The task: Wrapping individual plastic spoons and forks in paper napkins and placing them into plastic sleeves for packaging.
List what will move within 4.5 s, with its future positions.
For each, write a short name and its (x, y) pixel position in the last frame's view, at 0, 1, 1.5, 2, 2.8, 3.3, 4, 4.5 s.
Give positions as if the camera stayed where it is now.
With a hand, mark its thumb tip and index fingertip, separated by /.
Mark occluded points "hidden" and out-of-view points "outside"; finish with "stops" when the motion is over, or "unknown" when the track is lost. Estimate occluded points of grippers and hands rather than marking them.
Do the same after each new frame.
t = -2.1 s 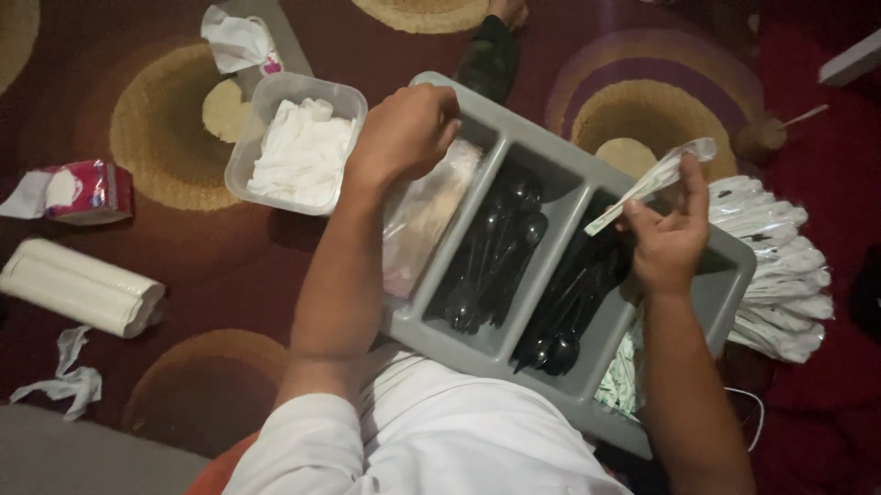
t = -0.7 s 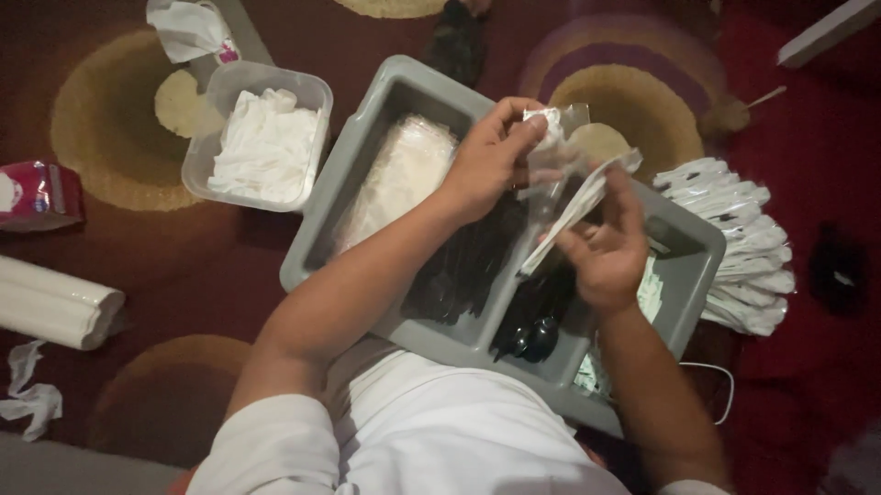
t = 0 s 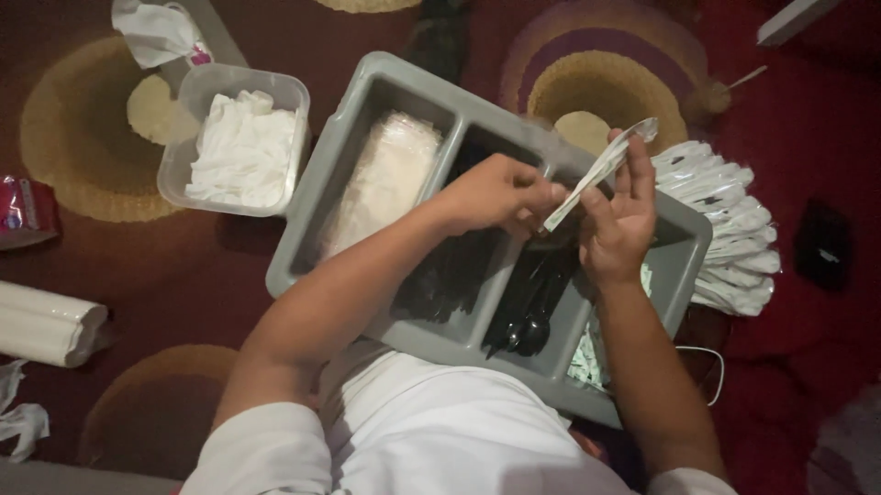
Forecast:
napkin-wrapped cutlery set: (599, 172) (591, 174) (528, 208) stops
clear plastic sleeve: (548, 162) (541, 166) (494, 99) (515, 104) (499, 119) (503, 115) (509, 126) (501, 121)
left hand: (558, 194)/(550, 210) (536, 186)/(535, 189) (508, 127)/(507, 126) (524, 150)/(522, 149) (520, 167)/(520, 161) (517, 170)/(520, 162) (512, 193)/(513, 188) (530, 166)/(524, 149)
right hand: (585, 185)/(638, 139) (565, 199)/(631, 143) (526, 238)/(547, 172) (523, 236)/(540, 174) (525, 239)/(536, 188) (523, 234)/(559, 181) (520, 236)/(551, 174) (520, 238)/(545, 174)

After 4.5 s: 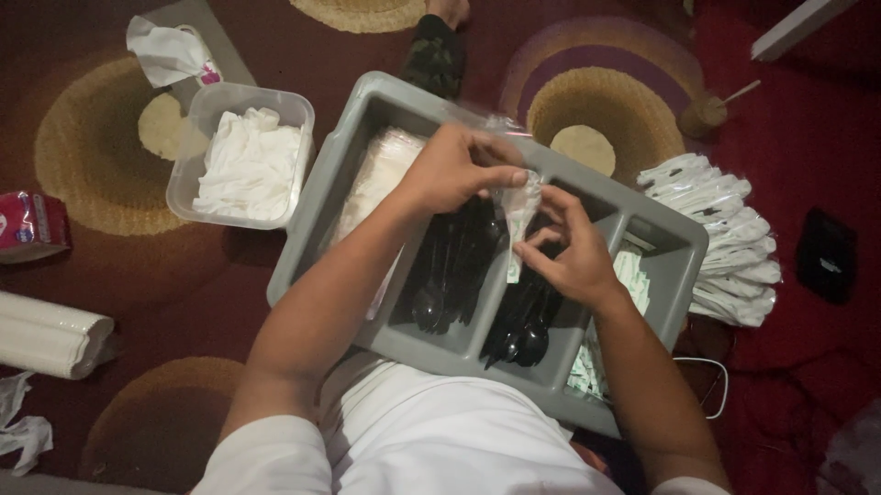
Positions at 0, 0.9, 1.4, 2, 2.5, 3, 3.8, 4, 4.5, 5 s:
napkin-wrapped cutlery set: (519, 223) (523, 222) (526, 217) (530, 203) (503, 137) (508, 144) (515, 150) stops
clear plastic sleeve: (496, 138) (514, 159) (515, 150) (517, 139) (458, 96) (463, 99) (477, 109) (481, 113) (492, 108) (493, 112)
left hand: (524, 182)/(519, 165) (514, 220)/(514, 202) (528, 227)/(519, 216) (542, 224)/(530, 211) (519, 150)/(495, 158) (522, 157)/(500, 161) (535, 169)/(510, 170) (533, 173)/(516, 170) (536, 194)/(522, 182) (540, 170)/(524, 154)
right hand: (516, 251)/(540, 188) (524, 255)/(556, 184) (529, 248)/(579, 170) (537, 239)/(578, 169) (535, 227)/(539, 203) (545, 214)/(544, 195) (548, 207)/(538, 208) stops

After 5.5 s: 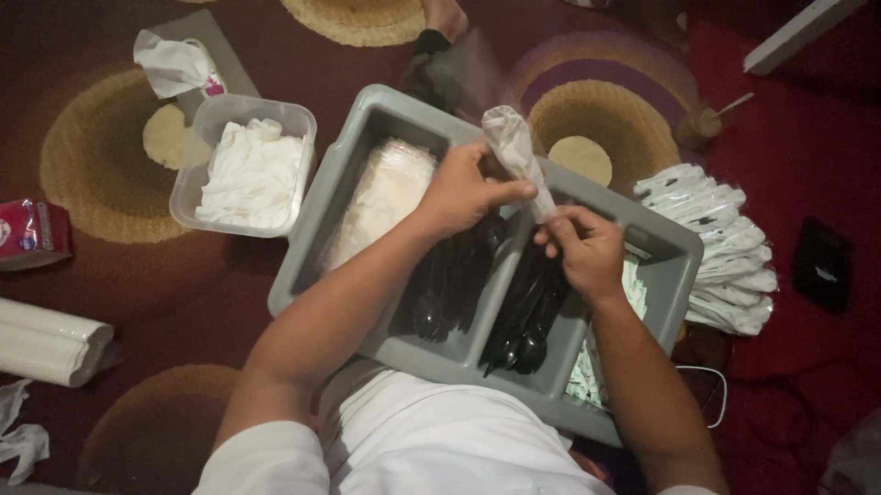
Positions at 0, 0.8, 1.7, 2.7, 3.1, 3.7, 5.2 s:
napkin-wrapped cutlery set: (518, 161) (509, 160) (503, 153) (506, 141) (504, 136) (539, 262) (531, 242)
clear plastic sleeve: (496, 127) (502, 144) (498, 139) (509, 159) (508, 158) (513, 277) (511, 257)
left hand: (536, 193)/(515, 176) (542, 187)/(522, 184) (534, 177)/(520, 167) (537, 203)/(530, 184) (534, 202)/(524, 183) (496, 317)/(496, 298) (502, 295)/(486, 282)
right hand: (554, 217)/(545, 221) (545, 217)/(534, 226) (543, 230)/(546, 208) (536, 229)/(556, 190) (549, 244)/(550, 195) (589, 206)/(563, 210) (584, 216)/(583, 220)

